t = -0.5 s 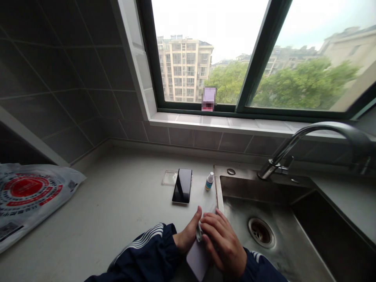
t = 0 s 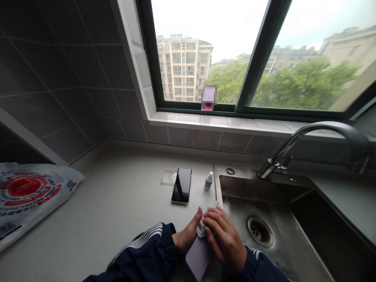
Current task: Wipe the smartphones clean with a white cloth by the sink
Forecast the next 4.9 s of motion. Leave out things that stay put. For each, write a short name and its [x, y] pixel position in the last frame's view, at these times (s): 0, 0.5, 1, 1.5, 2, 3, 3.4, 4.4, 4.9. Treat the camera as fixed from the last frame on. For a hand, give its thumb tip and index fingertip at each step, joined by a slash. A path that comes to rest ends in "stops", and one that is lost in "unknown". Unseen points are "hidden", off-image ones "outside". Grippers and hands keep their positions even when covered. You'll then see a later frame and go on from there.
lavender smartphone: [201, 251] [201, 251] [201, 252] [202, 247] [203, 244] [203, 240] [201, 233] [201, 238] [201, 240]
white cloth: [201, 227] [203, 224] [200, 230] [206, 215] [207, 211] [211, 212] [212, 207] [214, 209] [212, 210]
left hand: [200, 206]/[220, 216] [200, 207]/[220, 217] [199, 206]/[219, 215] [200, 208]/[224, 229] [203, 211]/[218, 239] [207, 218]/[218, 219] [201, 212]/[205, 198] unknown
right hand: [210, 229]/[202, 222] [210, 229]/[202, 221] [209, 231]/[201, 224] [216, 220]/[209, 211] [216, 219]/[211, 207] [221, 216]/[214, 207] [219, 213]/[215, 205] [218, 211]/[215, 213] [218, 213]/[209, 206]

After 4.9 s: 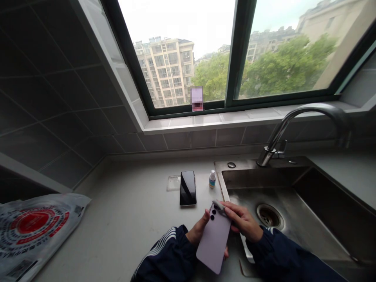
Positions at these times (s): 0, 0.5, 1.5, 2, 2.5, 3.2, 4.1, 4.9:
left hand: [204, 207]/[233, 233] [204, 207]/[232, 234] [208, 208]/[232, 233] [204, 204]/[229, 222] [206, 209]/[230, 233] [206, 209]/[218, 201] [208, 211]/[225, 213] [213, 217]/[230, 223]
right hand: [225, 209]/[216, 203] [226, 208]/[215, 201] [224, 209]/[216, 205] [224, 210]/[217, 204] [224, 212]/[215, 205] [224, 212]/[215, 205] [223, 211]/[215, 207] [223, 213]/[216, 211]

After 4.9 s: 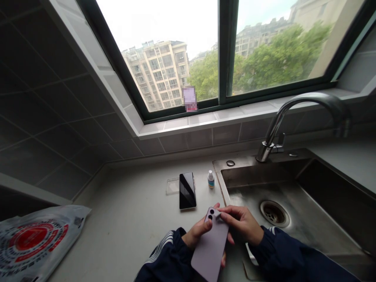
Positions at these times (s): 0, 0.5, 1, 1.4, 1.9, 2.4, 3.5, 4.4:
lavender smartphone: [210, 245] [212, 246] [211, 247] [211, 247] [211, 246] [199, 218] [191, 209] [160, 185]
white cloth: [220, 216] [215, 216] [215, 215] [215, 215] [216, 214] [223, 222] [221, 226] [221, 228]
left hand: [211, 221]/[230, 225] [213, 223]/[224, 209] [213, 219]/[231, 217] [212, 219]/[233, 241] [210, 219]/[223, 209] [214, 231]/[191, 193] [198, 214]/[184, 190] [164, 179]/[159, 175]

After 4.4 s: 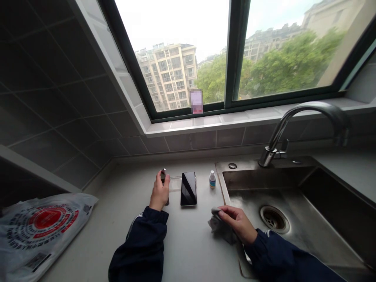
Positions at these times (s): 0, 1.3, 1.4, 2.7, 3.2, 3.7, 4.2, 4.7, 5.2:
lavender smartphone: [164, 180] [174, 183] [175, 185] stops
large black smartphone: [189, 189] [189, 189] [189, 189] [189, 187] [187, 183] [197, 184] [219, 203] [223, 212] [220, 216]
white cloth: [220, 225] [220, 227] [220, 227] [220, 227] [220, 226] [228, 228] [235, 237] [239, 240] [239, 241]
left hand: [168, 175]/[163, 171] [173, 178]/[164, 171] [170, 179]/[162, 171] [196, 205]/[197, 181] [188, 198]/[193, 176] [196, 202]/[204, 187] [219, 226]/[230, 213] [223, 221]/[215, 197] [220, 213]/[223, 201]
right hand: [219, 212]/[215, 211] [219, 214]/[214, 212] [219, 213]/[214, 212] [219, 213]/[214, 213] [218, 213]/[214, 213] [221, 210]/[215, 209] [228, 209]/[216, 205] [228, 202]/[218, 202] [224, 203]/[217, 207]

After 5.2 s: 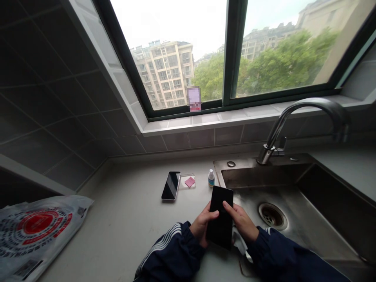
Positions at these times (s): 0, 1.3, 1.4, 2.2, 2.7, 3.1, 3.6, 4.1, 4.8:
large black smartphone: [220, 217] [209, 210] [209, 212] [212, 217] [212, 216] [211, 217] [211, 217] [210, 219] [202, 213]
white cloth: [239, 240] [230, 206] [232, 207] [230, 212] [230, 210] [231, 209] [230, 208] [226, 199] [224, 207]
left hand: [219, 213]/[222, 200] [207, 203]/[217, 199] [206, 202]/[221, 203] [209, 204]/[223, 208] [209, 204]/[222, 211] [208, 204]/[224, 212] [206, 203]/[222, 214] [202, 206]/[221, 213] [193, 199]/[214, 196]
right hand: [223, 202]/[216, 206] [233, 195]/[231, 192] [233, 196]/[231, 192] [230, 199]/[227, 196] [233, 197]/[231, 194] [241, 194]/[238, 189] [241, 192]/[239, 188] [230, 199]/[230, 192] [231, 201]/[224, 189]

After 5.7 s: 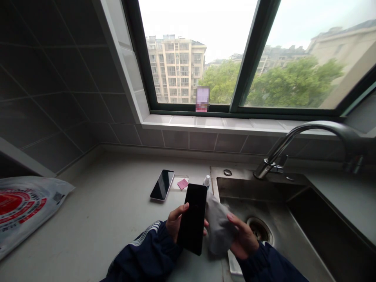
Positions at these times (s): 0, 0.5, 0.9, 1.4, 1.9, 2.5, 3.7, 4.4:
large black smartphone: [193, 217] [190, 211] [192, 214] [198, 224] [198, 229] [200, 230] [199, 226] [200, 235]
white cloth: [219, 227] [215, 221] [217, 222] [235, 201] [206, 218] [201, 230] [198, 218] [200, 224]
left hand: [188, 202]/[205, 210] [186, 198]/[201, 202] [188, 200]/[202, 209] [191, 200]/[212, 205] [195, 201]/[212, 202] [190, 199]/[215, 210] [187, 196]/[209, 201] [187, 197]/[213, 203]
right hand: [228, 214]/[214, 206] [222, 224]/[210, 209] [225, 208]/[211, 206] [231, 211]/[226, 204] [204, 250]/[199, 220] [205, 248]/[192, 229] [194, 256]/[186, 225] [200, 258]/[191, 222]

